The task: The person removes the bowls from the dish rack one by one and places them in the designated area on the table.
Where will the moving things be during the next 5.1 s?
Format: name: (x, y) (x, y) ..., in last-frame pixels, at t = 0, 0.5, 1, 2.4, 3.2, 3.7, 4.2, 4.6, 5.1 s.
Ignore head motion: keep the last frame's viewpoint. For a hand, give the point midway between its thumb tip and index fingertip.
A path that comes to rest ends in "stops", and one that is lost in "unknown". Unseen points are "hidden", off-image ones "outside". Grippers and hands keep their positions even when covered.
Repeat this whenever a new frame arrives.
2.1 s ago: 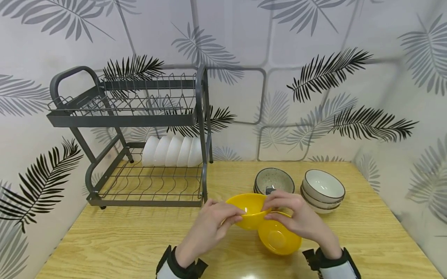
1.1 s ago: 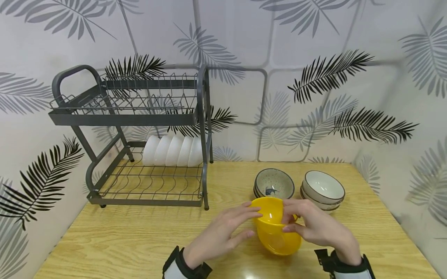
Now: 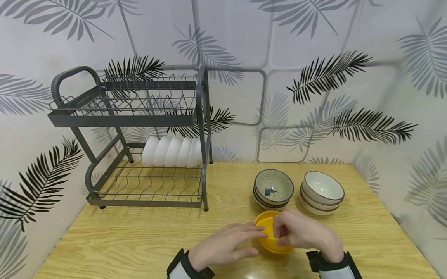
left hand: (261, 236) (262, 239) (262, 242) (247, 218) (211, 185) (179, 162) (158, 151) (153, 148) (155, 149)
right hand: (275, 234) (275, 237) (283, 221) (270, 209) (266, 205) stops

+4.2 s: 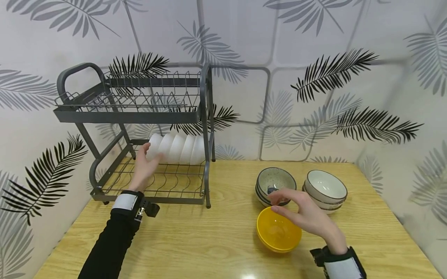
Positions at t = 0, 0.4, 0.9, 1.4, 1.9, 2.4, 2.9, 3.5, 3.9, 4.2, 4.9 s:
white bowl: (154, 146) (154, 146) (154, 148) (154, 147) (148, 146) (144, 147) (168, 161) (202, 173) (223, 185) (225, 186) (233, 187)
left hand: (162, 148) (157, 145) (158, 147) (156, 146) (149, 145) (147, 149) (168, 164) (202, 179) (221, 193) (222, 195) (224, 190)
right hand: (268, 200) (267, 201) (266, 201) (266, 201) (267, 201) (272, 200) (274, 190) (265, 180) (250, 181) (243, 186) (245, 197)

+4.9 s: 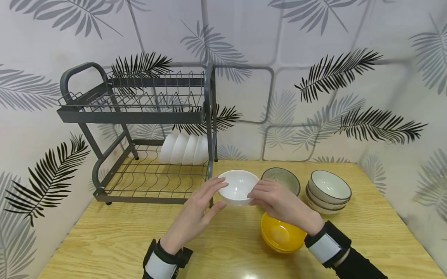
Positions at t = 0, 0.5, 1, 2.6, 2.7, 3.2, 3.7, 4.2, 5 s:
white bowl: (238, 188) (262, 188) (289, 191) (339, 233) (339, 235) (340, 235) stops
left hand: (228, 191) (227, 187) (226, 187) (225, 188) (225, 188) (225, 188) (225, 189) (224, 189) (204, 175)
right hand: (249, 197) (270, 200) (292, 206) (332, 250) (335, 254) (337, 254) (338, 252) (319, 234) (275, 209)

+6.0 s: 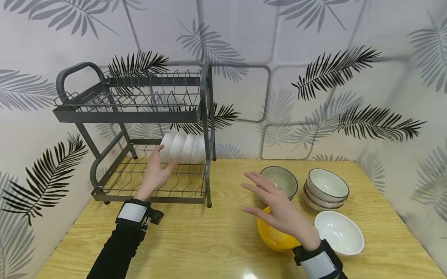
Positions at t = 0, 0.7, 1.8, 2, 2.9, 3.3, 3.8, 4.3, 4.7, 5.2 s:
white bowl: (166, 148) (166, 148) (166, 148) (165, 148) (158, 148) (169, 154) (191, 163) (203, 164) (222, 171) (237, 186)
left hand: (174, 152) (168, 144) (168, 147) (166, 145) (158, 149) (168, 157) (187, 167) (198, 169) (215, 180) (231, 195)
right hand: (243, 193) (235, 196) (234, 199) (235, 198) (240, 194) (243, 192) (247, 188) (257, 182) (261, 180) (254, 188)

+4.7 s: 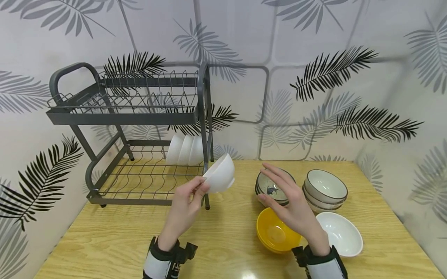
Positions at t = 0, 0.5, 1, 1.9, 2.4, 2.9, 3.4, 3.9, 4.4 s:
white bowl: (219, 174) (235, 188) (241, 198) (251, 193) (280, 194) (310, 196) (329, 208) (335, 219) (336, 228)
left hand: (213, 182) (229, 197) (235, 203) (230, 188) stops
right hand: (259, 181) (252, 190) (252, 204) (260, 206) (283, 210) (309, 217) (325, 227) (332, 237) (328, 243)

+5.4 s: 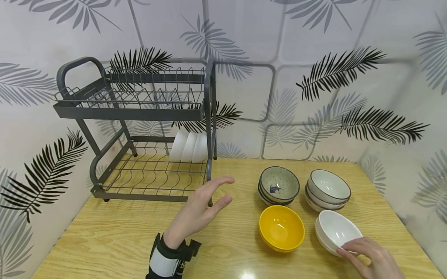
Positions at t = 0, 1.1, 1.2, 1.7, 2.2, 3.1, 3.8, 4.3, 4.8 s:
left hand: (233, 185) (233, 186) (234, 186) (230, 182) (221, 175) (190, 160) (181, 149) stops
right hand: (331, 245) (324, 238) (320, 232) (288, 205) (265, 194) (247, 190) stops

